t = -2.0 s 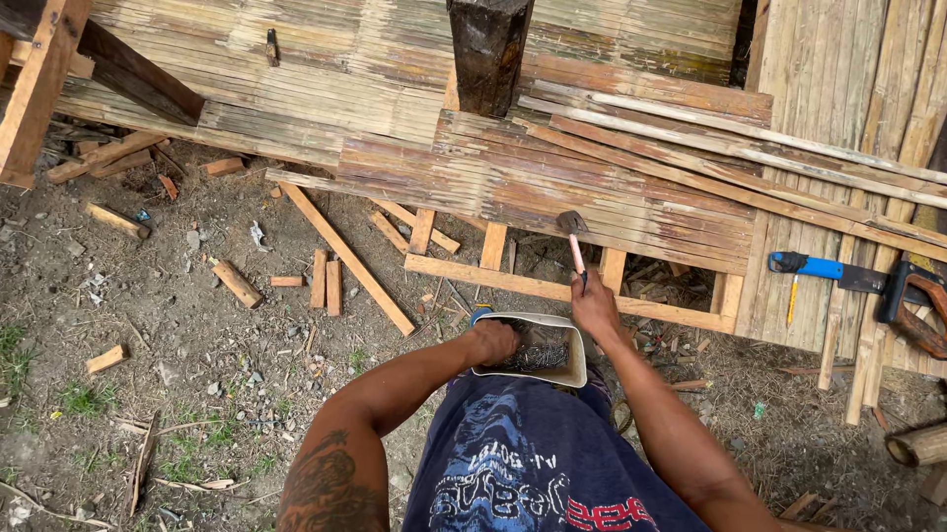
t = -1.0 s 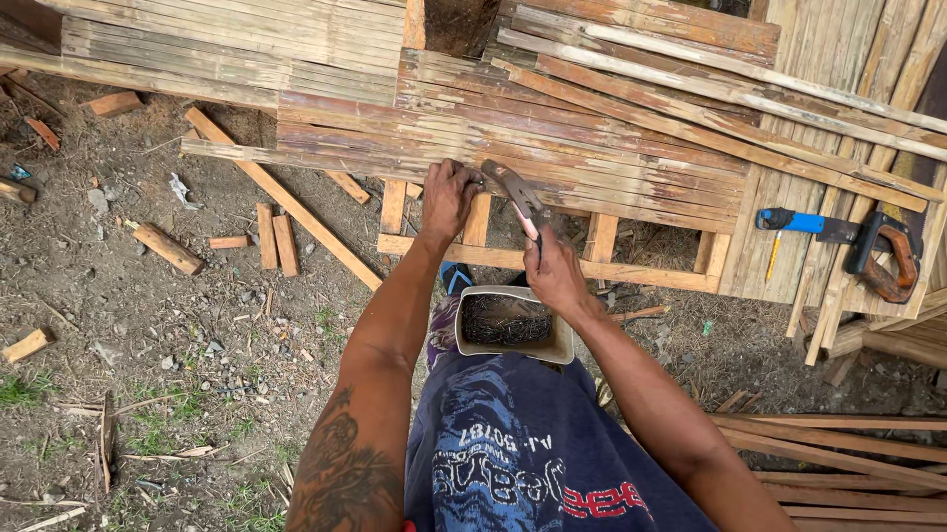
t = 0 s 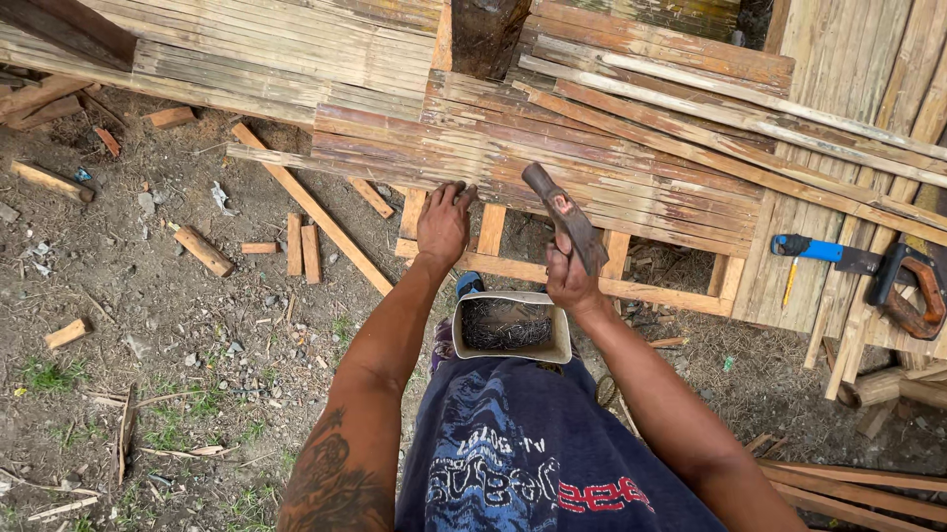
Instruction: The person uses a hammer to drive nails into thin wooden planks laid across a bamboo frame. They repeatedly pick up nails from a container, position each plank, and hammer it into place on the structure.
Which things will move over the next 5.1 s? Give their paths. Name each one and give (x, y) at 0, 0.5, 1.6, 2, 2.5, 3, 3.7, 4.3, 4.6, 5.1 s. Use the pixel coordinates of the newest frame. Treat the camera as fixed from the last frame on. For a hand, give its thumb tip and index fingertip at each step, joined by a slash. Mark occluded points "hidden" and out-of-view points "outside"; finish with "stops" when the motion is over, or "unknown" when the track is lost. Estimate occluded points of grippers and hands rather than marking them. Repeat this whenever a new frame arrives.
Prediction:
claw hammer with pink handle: (564, 222) (532, 204) (528, 208) (500, 197) (470, 181) (460, 182) (451, 173) (454, 194) (539, 205) (710, 209)
left hand: (463, 212)/(472, 188) (493, 274)/(500, 269) (492, 330)/(491, 319) (428, 195)/(428, 190) (427, 182)/(424, 176) (425, 184)/(425, 176) (400, 182)/(406, 183) (396, 177)/(399, 175) (403, 179)/(380, 173) (671, 190)/(677, 183)
right hand: (555, 233)/(546, 221) (540, 235)/(548, 235) (535, 241)/(546, 234) (511, 230)/(514, 238) (483, 219)/(484, 214) (476, 223)/(487, 230) (471, 218)/(478, 221) (482, 226)/(494, 226) (549, 236)/(555, 237) (703, 242)/(709, 244)

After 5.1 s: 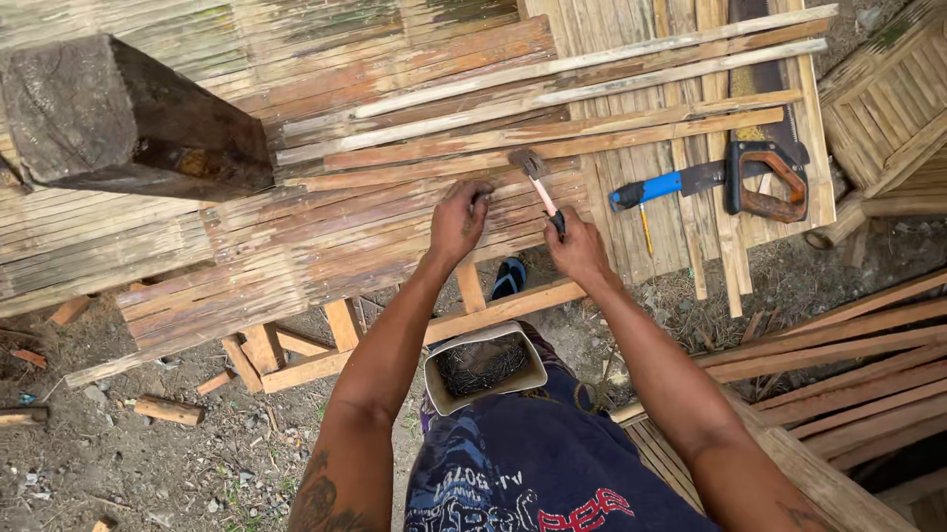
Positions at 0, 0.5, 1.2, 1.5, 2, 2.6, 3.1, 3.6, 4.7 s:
claw hammer with pink handle: (540, 188) (583, 180) (583, 182) (583, 185) (636, 204) (657, 280) (572, 245) (591, 227) (588, 230)
long pale bamboo slat: (545, 100) (567, 104) (541, 115) (548, 115) (594, 186) (591, 274) (298, 290) (347, 299) (342, 296)
left hand: (484, 198)/(487, 188) (542, 118)/(540, 87) (509, 126)/(521, 109) (528, 136)/(531, 109) (539, 191)/(563, 168) (562, 285)/(592, 251) (374, 293)/(394, 264) (409, 300)/(421, 270) (444, 384)/(431, 388)
right hand: (548, 224)/(558, 220) (581, 210)/(589, 211) (577, 213)/(585, 221) (578, 216)/(585, 223) (597, 213)/(600, 220) (598, 272)/(609, 285) (532, 265)/(541, 268) (541, 243)/(562, 235) (540, 246)/(554, 245)

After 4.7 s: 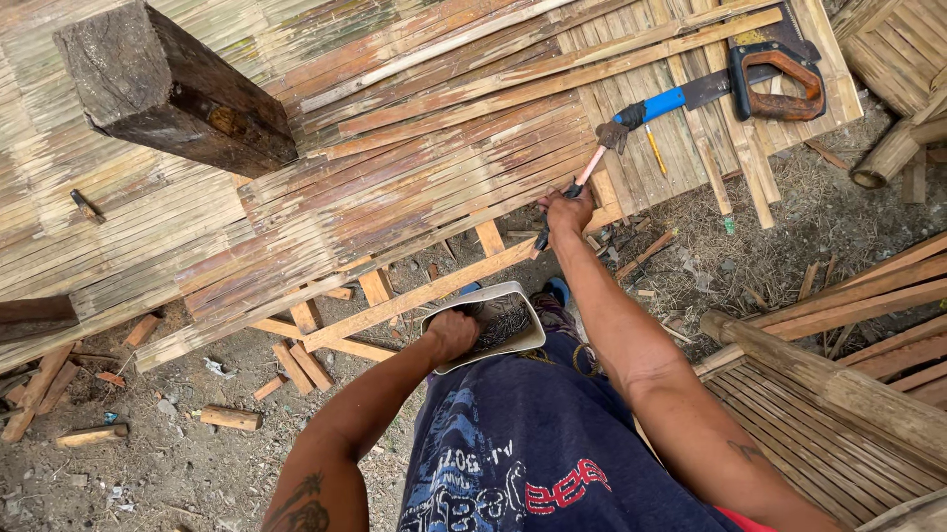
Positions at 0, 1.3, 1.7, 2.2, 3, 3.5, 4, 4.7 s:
claw hammer with pink handle: (595, 163) (610, 174) (627, 173) (613, 190) (614, 184) (603, 179) (556, 192) (491, 208)
long pale bamboo slat: (370, 266) (370, 266) (363, 260) (349, 247) stops
left hand: (472, 330)/(460, 336) (580, 169)/(577, 155) (559, 184)/(562, 168) (554, 192)/(565, 174) (561, 188)/(567, 167) (551, 310)/(547, 310) (557, 270)/(551, 259) (468, 202)/(461, 195)
right hand: (550, 186)/(564, 183) (624, 217)/(628, 215) (635, 217)/(637, 215) (623, 215)/(626, 207) (622, 209)/(624, 210) (617, 216)/(618, 214) (573, 221)/(576, 221) (527, 229)/(528, 223)

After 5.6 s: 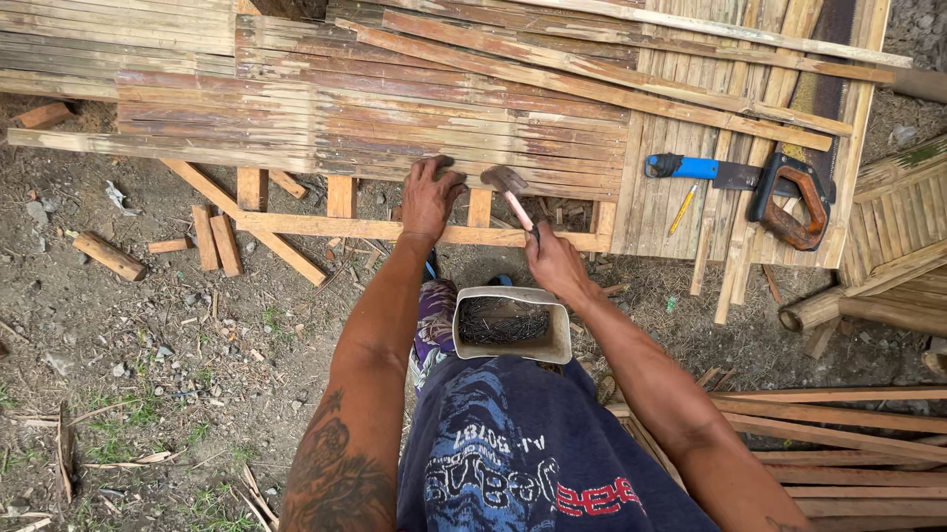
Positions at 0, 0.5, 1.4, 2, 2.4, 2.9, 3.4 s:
claw hammer with pink handle: (513, 202) (523, 191) (476, 185) (417, 182) (423, 181) (408, 158) (421, 184)
left hand: (467, 190)/(465, 179) (488, 325)/(484, 326) (421, 284)/(433, 277) (383, 161)/(382, 151) (383, 164)/(384, 154) (364, 170)/(363, 160) (403, 305)/(401, 308)
right hand: (540, 233)/(543, 230) (535, 233)/(542, 230) (484, 221)/(497, 223) (422, 206)/(430, 202) (419, 201)/(428, 189) (429, 210)/(439, 214) (419, 204)/(432, 192)

